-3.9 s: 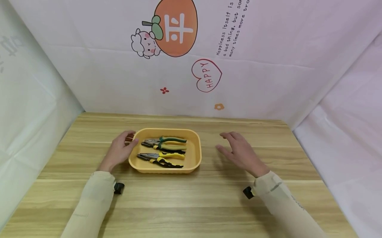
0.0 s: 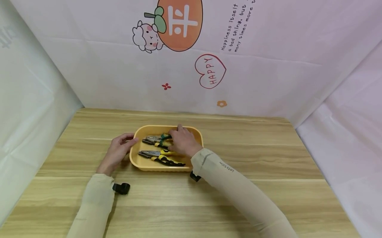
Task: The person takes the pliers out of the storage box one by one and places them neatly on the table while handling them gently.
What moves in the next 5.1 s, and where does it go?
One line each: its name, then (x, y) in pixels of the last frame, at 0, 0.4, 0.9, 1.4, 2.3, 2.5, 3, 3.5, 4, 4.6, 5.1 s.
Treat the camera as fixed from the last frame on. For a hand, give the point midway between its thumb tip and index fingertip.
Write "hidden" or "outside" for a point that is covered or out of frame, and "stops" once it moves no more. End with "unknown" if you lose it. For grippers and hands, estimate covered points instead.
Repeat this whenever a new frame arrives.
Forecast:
green and yellow pliers: (164, 139) (164, 139) (164, 139) (165, 139) (164, 138) (165, 138) (166, 137) (173, 132) (185, 133) (206, 131) (212, 134)
right hand: (171, 141) (172, 141) (173, 141) (172, 141) (172, 141) (171, 141) (173, 140) (181, 137) (191, 139) (210, 139) (218, 141)

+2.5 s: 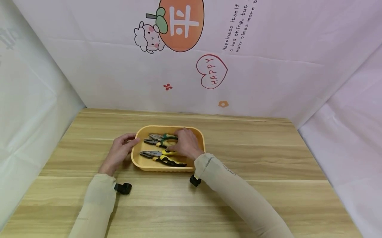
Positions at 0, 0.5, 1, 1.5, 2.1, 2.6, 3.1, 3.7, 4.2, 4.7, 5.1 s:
green and yellow pliers: (166, 138) (168, 137) (175, 132) (187, 133) (208, 131) (214, 134) (216, 137) stops
right hand: (173, 142) (175, 140) (182, 137) (193, 140) (211, 139) (219, 142) (220, 144) (219, 147) stops

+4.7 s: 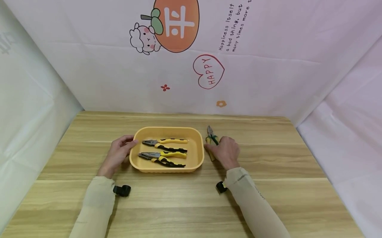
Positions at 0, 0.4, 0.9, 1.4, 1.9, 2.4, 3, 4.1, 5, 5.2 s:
yellow and black needle-nose pliers: (162, 156) (162, 156) (162, 156) (162, 156) (162, 156) (162, 156) (162, 156) (163, 155) (166, 148) (170, 144)
right hand: (215, 147) (215, 147) (216, 145) (215, 137) (199, 141) (180, 149) (171, 152) (170, 159) (172, 151) (174, 148)

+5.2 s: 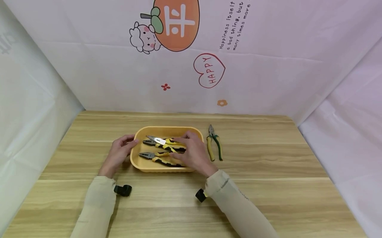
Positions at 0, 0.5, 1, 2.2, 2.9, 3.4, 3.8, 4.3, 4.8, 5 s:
yellow and black needle-nose pliers: (170, 143) (181, 138) (199, 134) (231, 138) (232, 142) stops
right hand: (174, 148) (186, 142) (204, 139) (236, 142) stops

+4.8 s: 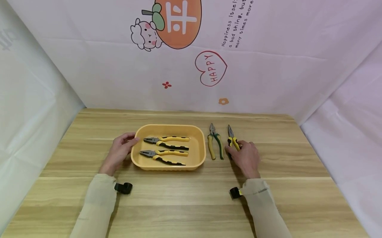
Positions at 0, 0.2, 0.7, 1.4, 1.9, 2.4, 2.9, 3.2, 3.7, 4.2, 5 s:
right hand: (236, 144) (237, 144) (239, 142) (229, 139) (219, 141) (206, 140) (186, 139) (177, 137) (174, 136) (174, 140) (174, 141)

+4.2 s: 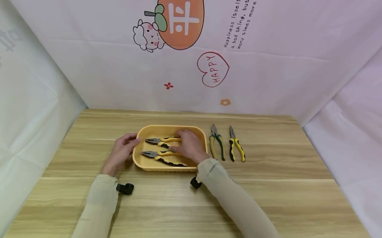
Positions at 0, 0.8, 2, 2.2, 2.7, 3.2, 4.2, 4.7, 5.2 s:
yellow and black combination pliers: (166, 142) (166, 142) (166, 141) (166, 141) (167, 142) (170, 142) (179, 134) (201, 133) (221, 134)
right hand: (175, 141) (175, 142) (175, 143) (175, 144) (176, 143) (177, 143) (189, 141) (209, 140) (229, 140)

